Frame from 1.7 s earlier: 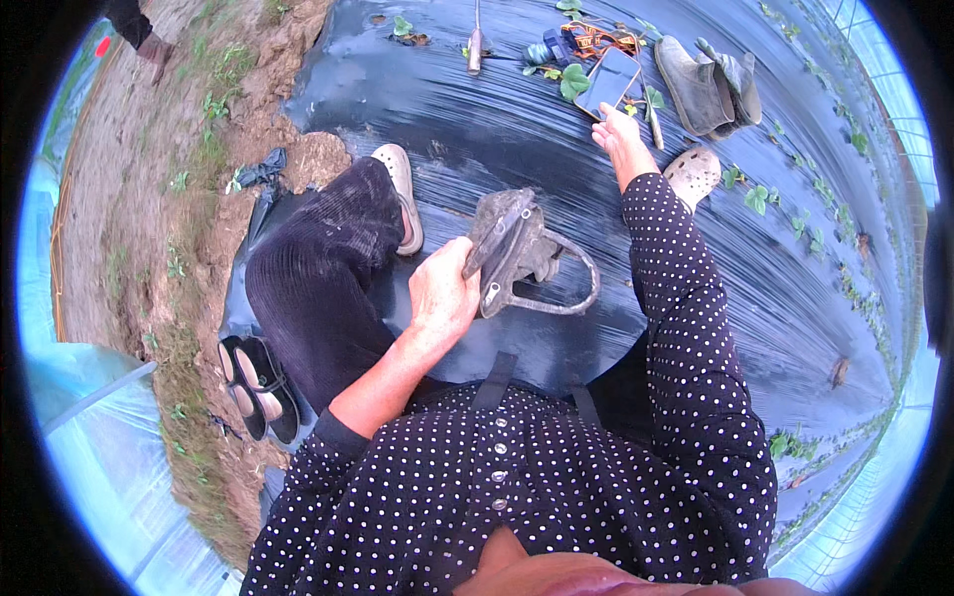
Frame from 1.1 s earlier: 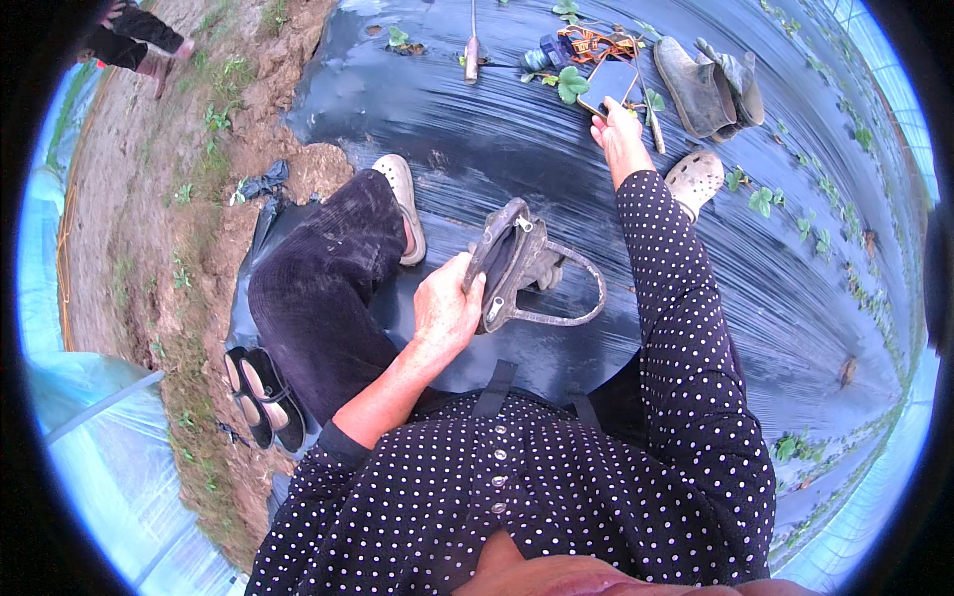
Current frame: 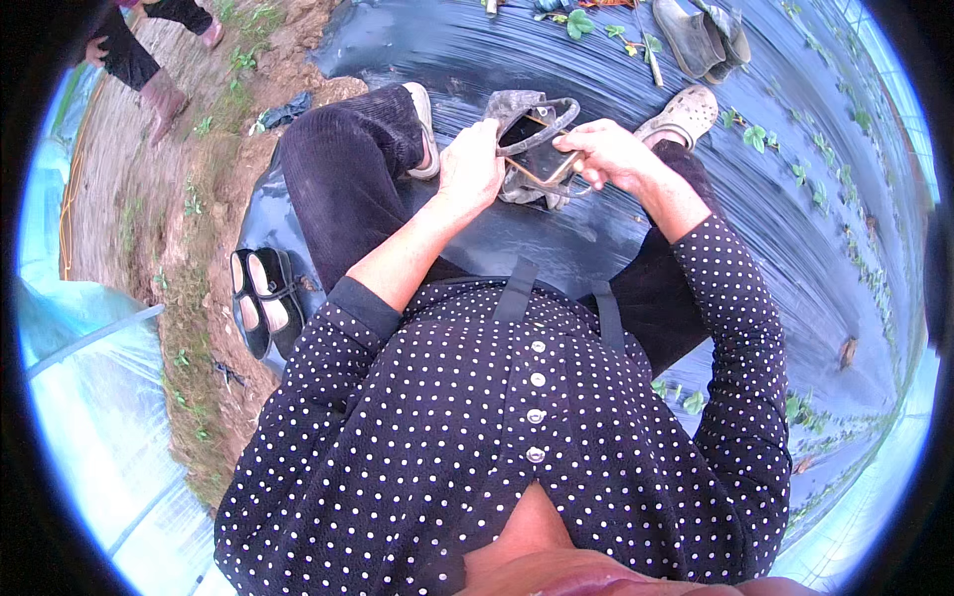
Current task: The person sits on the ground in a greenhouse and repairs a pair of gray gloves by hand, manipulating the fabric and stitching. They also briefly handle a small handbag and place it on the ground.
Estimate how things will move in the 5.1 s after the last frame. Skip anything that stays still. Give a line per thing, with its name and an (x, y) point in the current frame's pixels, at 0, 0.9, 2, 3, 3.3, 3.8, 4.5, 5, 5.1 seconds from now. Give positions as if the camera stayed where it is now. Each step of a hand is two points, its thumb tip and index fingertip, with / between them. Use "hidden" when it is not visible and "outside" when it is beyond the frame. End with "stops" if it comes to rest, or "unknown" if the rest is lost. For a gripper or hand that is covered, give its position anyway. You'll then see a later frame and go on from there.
small gray handbag: (522, 137) (535, 130) (558, 159) (528, 178) (511, 169) (537, 160) (537, 159) (555, 148) (557, 151)
left hand: (497, 147)/(495, 131) (514, 156)/(511, 144) (547, 191)/(534, 169) (397, 245)/(322, 220) (387, 241)/(314, 219) (386, 236)/(312, 216) (386, 242)/(313, 220) (385, 250)/(315, 225) (376, 241)/(303, 215)
right hand: (556, 141)/(565, 156) (520, 155)/(520, 176) (586, 78)/(575, 69) (518, 141)/(513, 143) (487, 122)/(483, 125) (495, 115)/(492, 115) (511, 108)/(509, 110) (537, 117)/(530, 117) (537, 119)/(531, 120)

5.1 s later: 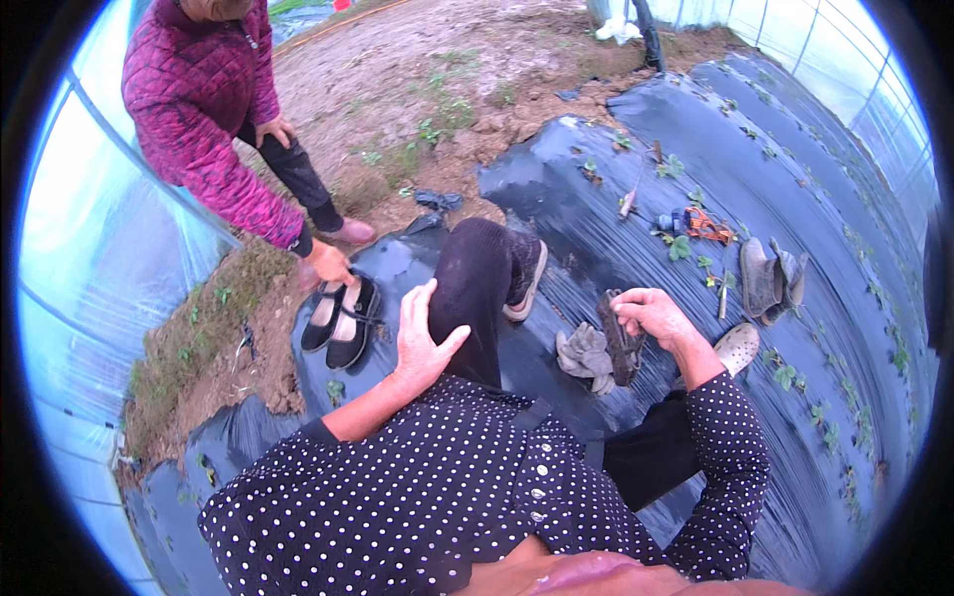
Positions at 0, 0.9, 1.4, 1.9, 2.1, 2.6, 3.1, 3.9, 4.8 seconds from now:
small gray handbag: (620, 338) (630, 341) (618, 342) (637, 345) (640, 349) (637, 322) (602, 358) (582, 306) (583, 326)
left hand: (470, 328)/(435, 276) outside outside (483, 594)/outside (525, 531)/outside (604, 304)/(604, 293) (591, 345)/(599, 341) (570, 278)/(570, 299) (580, 293)/(579, 313)
right hand: (617, 308)/(613, 308) (615, 299)/(614, 302) (616, 305)/(613, 308) (620, 309)/(618, 309) (622, 309)/(620, 309) (650, 268)/(638, 274) (635, 335)/(619, 313) (605, 336)/(609, 322) (581, 343)/(583, 343)

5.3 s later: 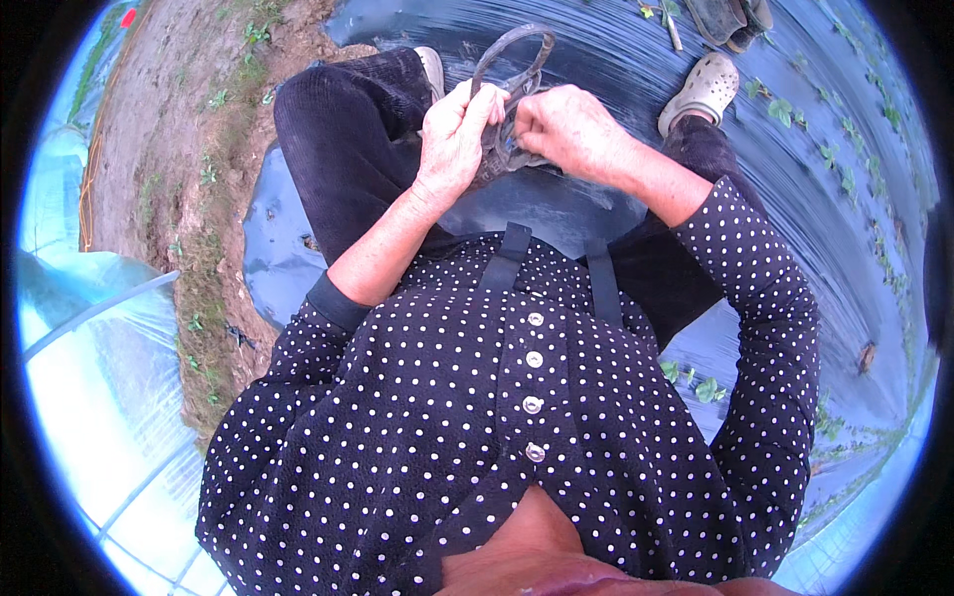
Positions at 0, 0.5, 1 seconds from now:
small gray handbag: (499, 137) (523, 134) (528, 128)
left hand: (488, 88)/(495, 117) (535, 149)/(502, 75) (517, 163)/(497, 157)
right hand: (531, 138)/(533, 133) (549, 124)/(552, 127) (562, 136)/(563, 141)

